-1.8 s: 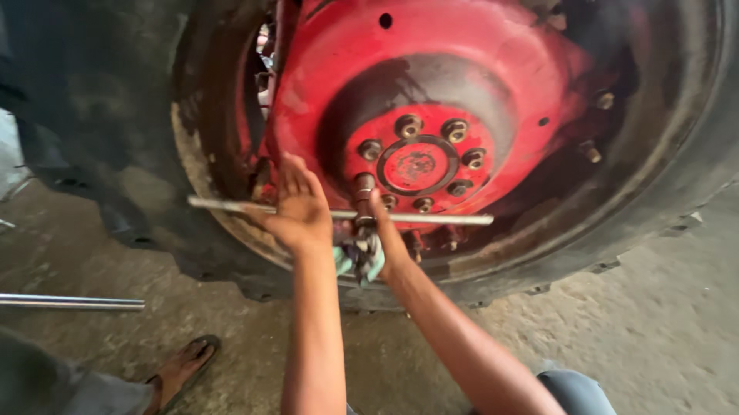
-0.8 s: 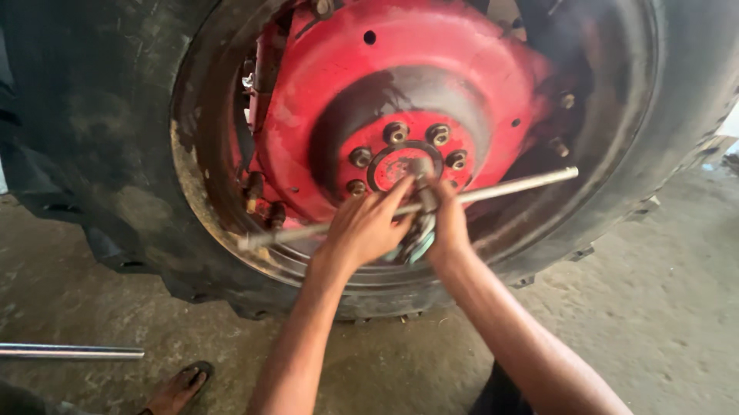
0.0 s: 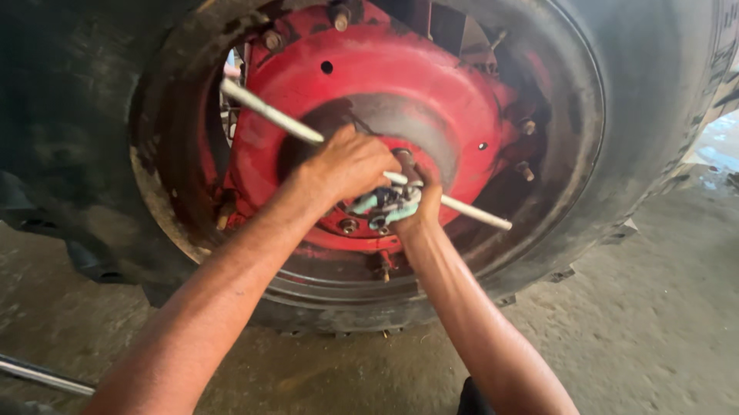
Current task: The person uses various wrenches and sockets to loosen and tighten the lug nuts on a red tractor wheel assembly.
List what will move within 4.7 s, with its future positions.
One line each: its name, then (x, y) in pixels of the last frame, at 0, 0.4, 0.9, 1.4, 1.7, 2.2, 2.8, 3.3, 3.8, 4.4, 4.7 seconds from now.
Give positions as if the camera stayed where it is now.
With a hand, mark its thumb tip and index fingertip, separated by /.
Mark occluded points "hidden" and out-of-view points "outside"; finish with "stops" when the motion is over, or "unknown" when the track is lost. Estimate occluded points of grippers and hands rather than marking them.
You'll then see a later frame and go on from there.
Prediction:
T-handle socket wrench: (381, 171) (379, 168) (378, 186) (378, 194) (379, 189) (377, 187) (376, 184) (381, 193) (393, 200) (395, 191) (394, 200)
green and black patterned rag: (388, 205) (386, 212) (387, 221) (514, 202) (504, 193) (513, 189) (500, 199) (507, 181) (507, 182) (491, 229) (499, 170)
left hand: (385, 187)/(385, 179) (383, 187)/(382, 175) (351, 197)/(332, 181) (311, 183)/(304, 182) (310, 183)/(303, 183) (304, 182)/(300, 182) (316, 175)/(303, 183) (313, 191)/(309, 192) (320, 197)/(310, 204) (322, 194)/(310, 205) (320, 211)/(318, 203)
right hand: (421, 167)/(395, 150) (422, 170)/(399, 157) (417, 163)/(399, 164) (510, 233)/(498, 233) (516, 204)/(508, 206) (519, 203)/(515, 194) (535, 183)/(524, 186) (539, 163)/(526, 157) (533, 167)/(523, 167) (520, 182)/(509, 177) (528, 155)/(514, 152)

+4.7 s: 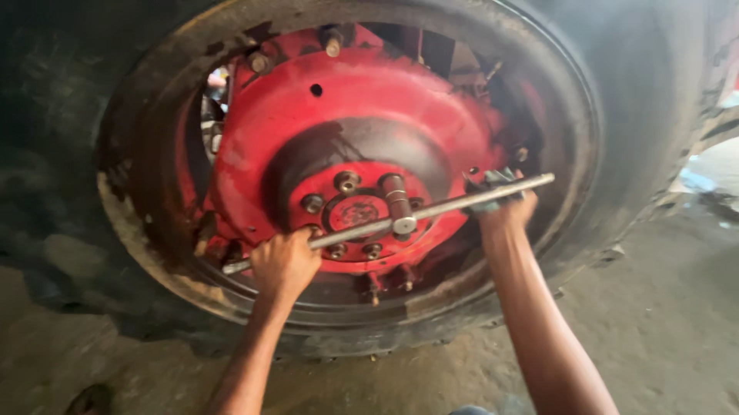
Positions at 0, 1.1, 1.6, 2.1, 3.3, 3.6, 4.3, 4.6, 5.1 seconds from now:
T-handle socket wrench: (390, 222) (419, 224) (407, 213) (388, 225) (318, 169) (316, 167) (236, 124) (203, 106) (295, 157)
green and black patterned rag: (493, 189) (449, 282) (406, 234) (397, 249) (387, 214) (389, 218) (391, 226) (392, 229) (394, 235)
left hand: (316, 238)/(314, 230) (333, 227)/(327, 224) (356, 252)/(352, 240) (291, 234)/(291, 230) (184, 128)/(179, 127) (183, 129)/(177, 129) (146, 196)/(153, 170) (287, 183)/(291, 166) (306, 163)/(309, 163)
right hand: (522, 175)/(508, 172) (451, 244)/(435, 230) (432, 181)/(424, 175) (428, 201)/(414, 193) (414, 180)/(402, 176) (417, 179)/(399, 175) (252, 239)/(224, 239) (319, 213)/(295, 209) (422, 193)/(400, 190)

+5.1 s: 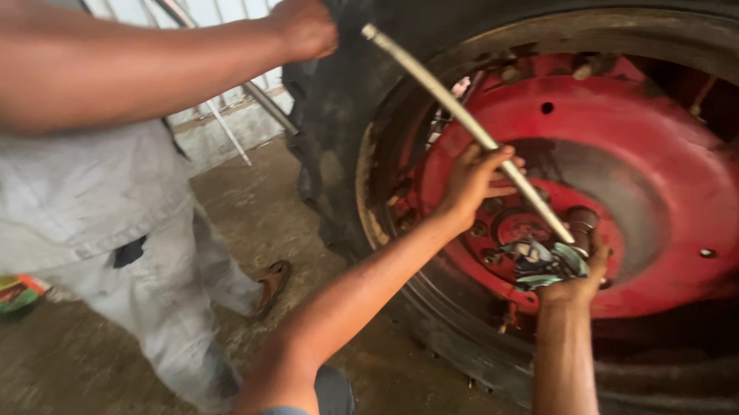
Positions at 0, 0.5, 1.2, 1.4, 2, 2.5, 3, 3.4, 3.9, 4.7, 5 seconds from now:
T-handle socket wrench: (491, 145) (515, 179) (497, 148) (497, 148) (487, 171) (496, 233) (490, 238) (548, 256) (605, 295) (693, 192) (558, 121)
green and black patterned rag: (545, 263) (549, 264) (541, 261) (540, 259) (541, 267) (541, 270) (538, 266) (558, 265) (588, 285) (569, 315) (563, 326)
left hand: (505, 152)/(506, 153) (505, 159)/(507, 169) (548, 188)/(546, 182) (559, 177)/(538, 174) (529, 179)/(493, 173) (463, 233)/(444, 222) (463, 235)/(443, 235) (501, 279)/(488, 281) (605, 343)/(627, 343) outside (534, 76)/(603, 36)
right hand: (603, 236)/(577, 222) (607, 230)/(578, 217) (621, 228)/(581, 210) (622, 230)/(584, 213) (601, 231)/(583, 221) (600, 223)/(589, 218) (590, 219)/(597, 211) (598, 225)/(612, 206) (567, 243)/(607, 209) outside (616, 263)/(566, 262)

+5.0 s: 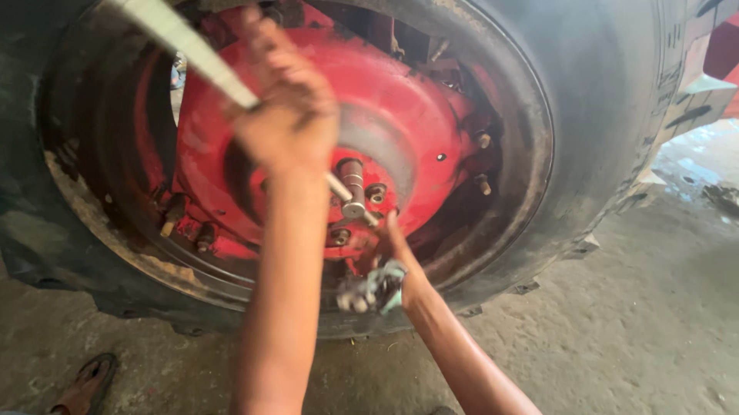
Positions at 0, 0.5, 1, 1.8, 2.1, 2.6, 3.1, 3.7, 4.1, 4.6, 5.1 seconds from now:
T-handle socket wrench: (266, 119) (344, 223) (375, 192) (359, 127) (349, 212) (371, 206) (385, 214) (308, 235) (289, 185) (286, 198) (292, 200)
green and black patterned rag: (373, 288) (379, 231) (404, 251) (303, 318) (381, 258) (371, 263) (368, 266) (360, 268) (357, 261) stops
left hand: (221, 81)/(251, 29) (319, 260)/(301, 238) (361, 231)/(352, 221) (344, 171)/(373, 158) (294, 210)/(317, 190) (378, 234)/(356, 198) (373, 257)/(361, 210) (353, 242)/(383, 216) (353, 221)/(360, 219) (336, 231)/(337, 216) (240, 162)/(204, 178)
right hand: (385, 216)/(354, 233) (383, 181)/(380, 192) (407, 198)/(399, 206) (325, 248)/(315, 242) (402, 195)/(389, 192) (348, 210)/(370, 191) (365, 213)/(372, 192) (404, 219)/(389, 211) (405, 217)/(384, 210) (400, 213)/(380, 208) (399, 212)/(383, 211)

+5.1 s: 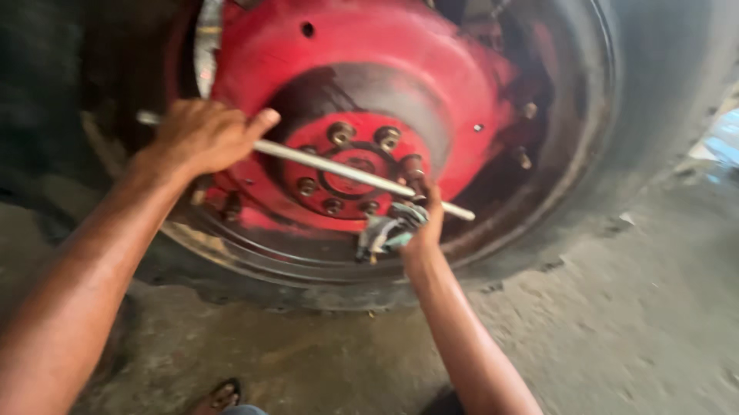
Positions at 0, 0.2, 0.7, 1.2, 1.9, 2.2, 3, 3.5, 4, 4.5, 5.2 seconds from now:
T-handle socket wrench: (323, 165) (332, 172) (315, 177) (310, 180) (332, 188) (350, 200) (350, 200) (343, 217) (358, 219) (389, 207) (418, 213)
green and black patterned rag: (390, 231) (399, 237) (389, 229) (381, 231) (358, 295) (240, 173) (216, 176) (209, 211) (212, 242) (265, 266) (409, 240)
left hand: (273, 121)/(236, 140) (262, 78)/(228, 110) (218, 106)/(214, 154) (234, 147)/(206, 172) (217, 150)/(218, 162) (165, 249)/(173, 234) (243, 265)/(249, 261) (225, 267)/(233, 261) (210, 272)/(213, 262) (287, 252)/(274, 235) (322, 263)/(320, 273)
right hand: (435, 179)/(418, 178) (436, 184)/(421, 182) (426, 180)/(412, 180) (427, 175)/(412, 176) (370, 190)/(361, 205) (232, 109)/(224, 96) (207, 150)/(206, 136) (194, 172)/(200, 161) (214, 207)/(206, 195) (270, 241)/(259, 234) (432, 186)/(443, 175)

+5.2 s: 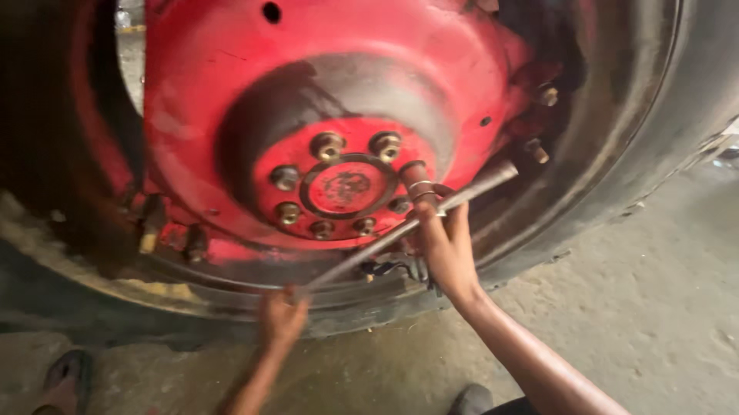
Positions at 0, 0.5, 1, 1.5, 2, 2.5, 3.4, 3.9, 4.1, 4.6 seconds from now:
T-handle socket wrench: (404, 228) (490, 211) outside (417, 219) (417, 214) (426, 217) (142, 317) (93, 218) (114, 257) (123, 245)
green and black patterned rag: (402, 267) (523, 239) (415, 330) (404, 257) (429, 275) (429, 284) (314, 317) (300, 297) (299, 287) (304, 290)
left hand: (298, 292)/(297, 303) (585, 197)/(617, 191) outside (397, 277)/(384, 253) (454, 264)/(446, 254) (430, 266)/(428, 255) (246, 308)/(232, 295) (234, 261)/(231, 255) (232, 281)/(223, 264) (231, 285)/(213, 267)
right hand: (424, 203)/(433, 187) (570, 208)/(577, 191) (408, 251)/(380, 254) (409, 206)/(433, 174) (411, 212)/(424, 171) (424, 211)/(436, 182) (347, 250)/(328, 250) (338, 241)/(315, 241) (341, 238)/(321, 238) (344, 240)/(325, 240)

